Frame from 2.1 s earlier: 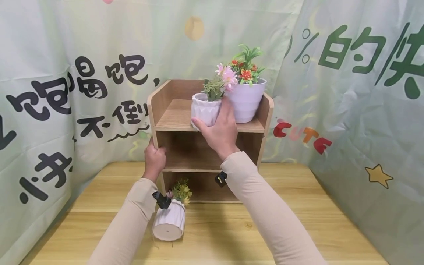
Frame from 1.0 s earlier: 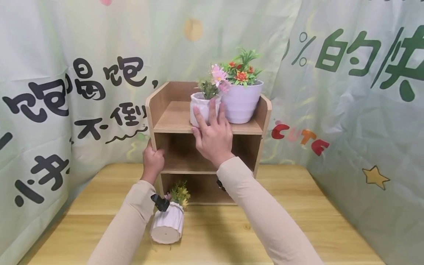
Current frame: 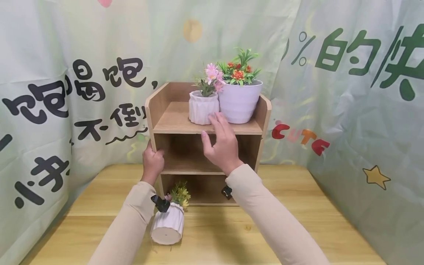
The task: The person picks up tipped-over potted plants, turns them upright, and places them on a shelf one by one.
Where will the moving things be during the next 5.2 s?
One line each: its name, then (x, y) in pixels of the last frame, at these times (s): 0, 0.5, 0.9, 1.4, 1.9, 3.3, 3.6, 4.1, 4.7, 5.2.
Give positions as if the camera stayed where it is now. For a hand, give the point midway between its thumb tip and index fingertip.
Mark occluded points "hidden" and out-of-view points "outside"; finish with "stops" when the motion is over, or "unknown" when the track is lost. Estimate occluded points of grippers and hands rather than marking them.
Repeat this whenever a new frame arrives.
small white ribbed pot with yellow and pink flowers: (170, 220) (170, 220) (170, 220) (170, 220) (170, 220) (171, 219) (172, 219) (172, 220) (173, 224) (175, 229)
left hand: (163, 145) (162, 144) (163, 144) (163, 145) (163, 144) (170, 200) (174, 203) (178, 208) (178, 215) (179, 219)
right hand: (210, 124) (238, 124) (259, 126) (266, 134) (264, 137) stops

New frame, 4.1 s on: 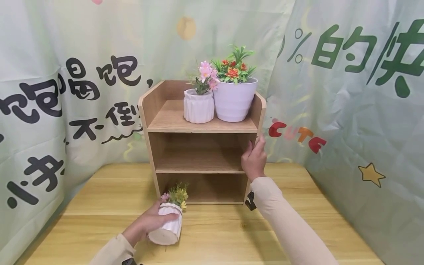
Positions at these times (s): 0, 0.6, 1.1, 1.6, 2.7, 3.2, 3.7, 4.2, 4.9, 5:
small white ribbed pot with yellow and pink flowers: (168, 219) (168, 223) (171, 228) (173, 230) (173, 230) (170, 226) (165, 214) (161, 202) (159, 191) (158, 188)
left hand: (174, 207) (174, 214) (175, 218) (177, 218) (178, 221) (176, 218) (169, 208) (163, 197) (161, 188) (161, 187)

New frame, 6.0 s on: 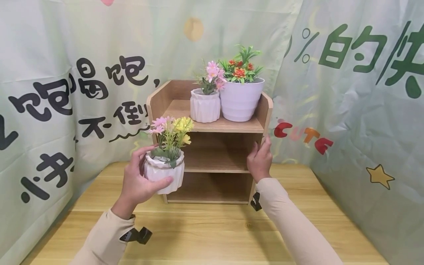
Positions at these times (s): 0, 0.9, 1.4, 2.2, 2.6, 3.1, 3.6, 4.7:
small white ribbed pot with yellow and pink flowers: (165, 168) (162, 149) (159, 141) (160, 133) (162, 126) (165, 121) (171, 114) (175, 107)
left hand: (164, 165) (163, 146) (160, 137) (163, 129) (165, 123) (168, 118) (178, 110) (182, 101)

